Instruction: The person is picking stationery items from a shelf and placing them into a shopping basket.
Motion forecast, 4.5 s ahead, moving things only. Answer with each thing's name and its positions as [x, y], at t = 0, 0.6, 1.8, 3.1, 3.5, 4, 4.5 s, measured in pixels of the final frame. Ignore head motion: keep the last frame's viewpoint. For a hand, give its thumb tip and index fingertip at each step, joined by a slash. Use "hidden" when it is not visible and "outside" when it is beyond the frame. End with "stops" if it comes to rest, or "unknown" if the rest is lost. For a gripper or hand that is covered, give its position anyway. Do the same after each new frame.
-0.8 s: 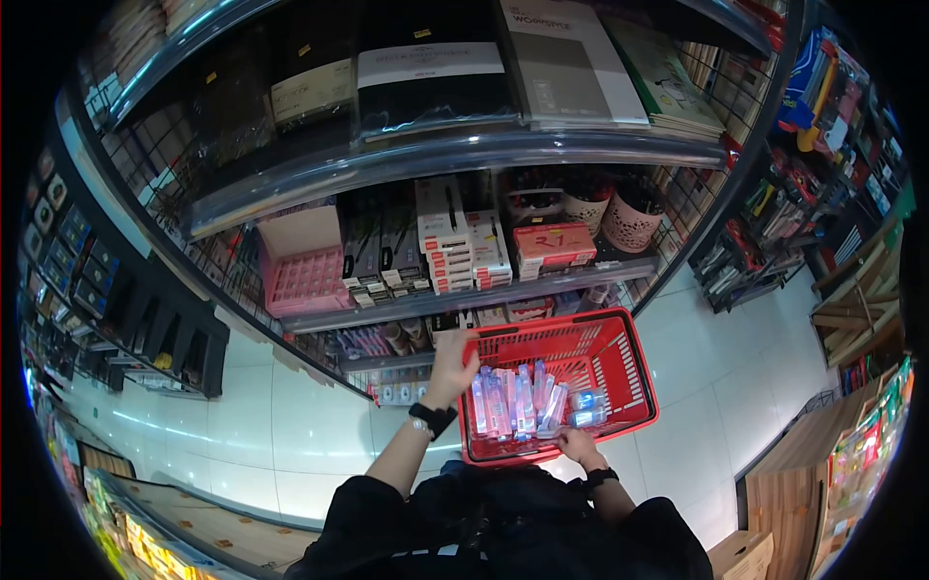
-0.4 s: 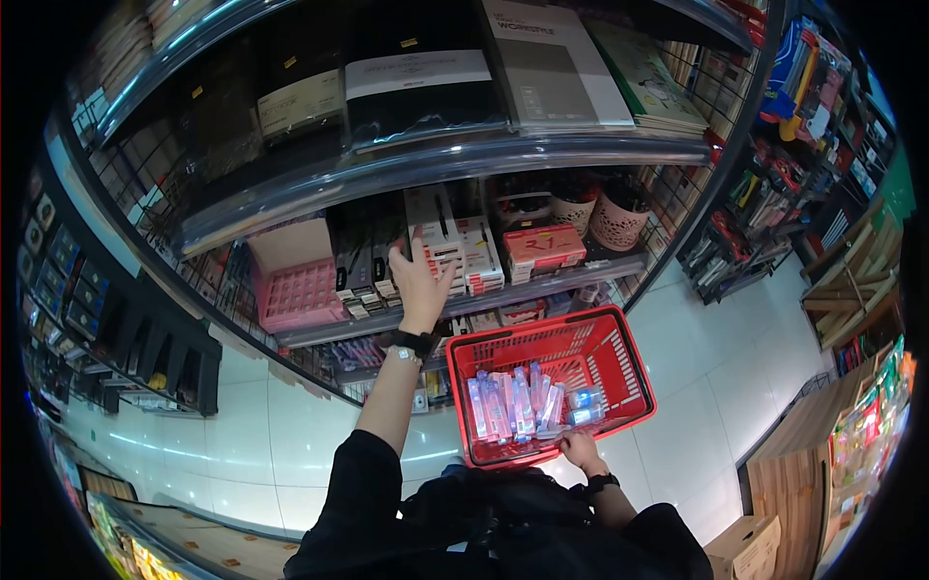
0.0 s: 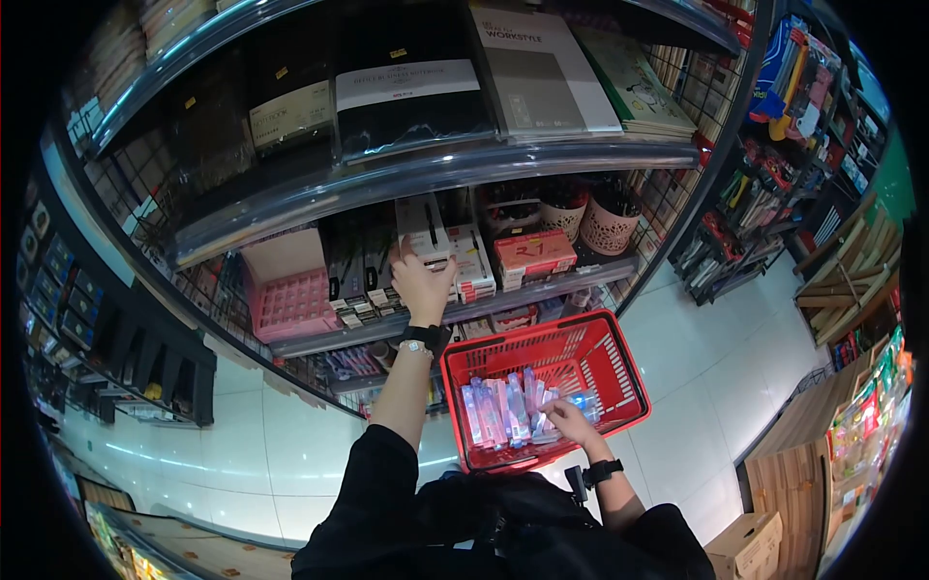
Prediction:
white pen box with red logo: [422, 229] [475, 329] [521, 439] [525, 444] [548, 421] [516, 420] [479, 427]
left hand: [451, 256]/[406, 234] [458, 377]/[430, 329] [489, 410]/[505, 426] [494, 397]/[523, 415] [510, 408]/[532, 407] [507, 437]/[504, 415] [484, 441]/[474, 419]
right hand: [548, 410]/[541, 406] [517, 343]/[527, 294] [539, 450]/[563, 406] [550, 438]/[566, 405] [568, 406]/[565, 374] [514, 388]/[502, 366] [431, 285]/[446, 235]

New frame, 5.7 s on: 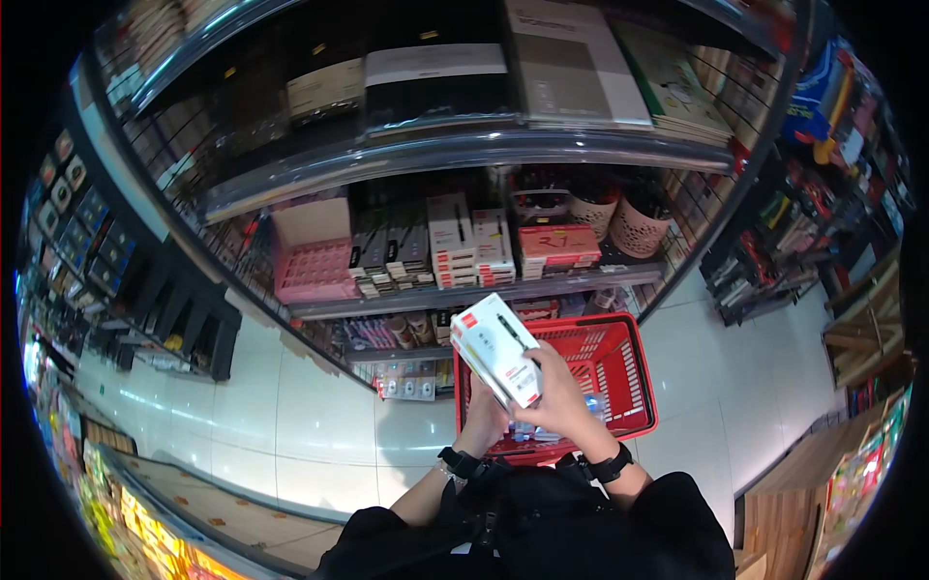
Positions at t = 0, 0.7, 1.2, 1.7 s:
white pen box with red logo: [479, 365] [527, 371] [582, 360] [586, 376]
white pen box with red logo: [502, 347] [545, 358] [596, 374] [603, 392]
left hand: [485, 377]/[489, 354] [550, 386]/[533, 355] [586, 427]/[567, 373] [557, 385]/[573, 380]
right hand: [517, 398]/[534, 348] [545, 430]/[578, 371] [565, 402]/[642, 352] [572, 414]/[653, 362]

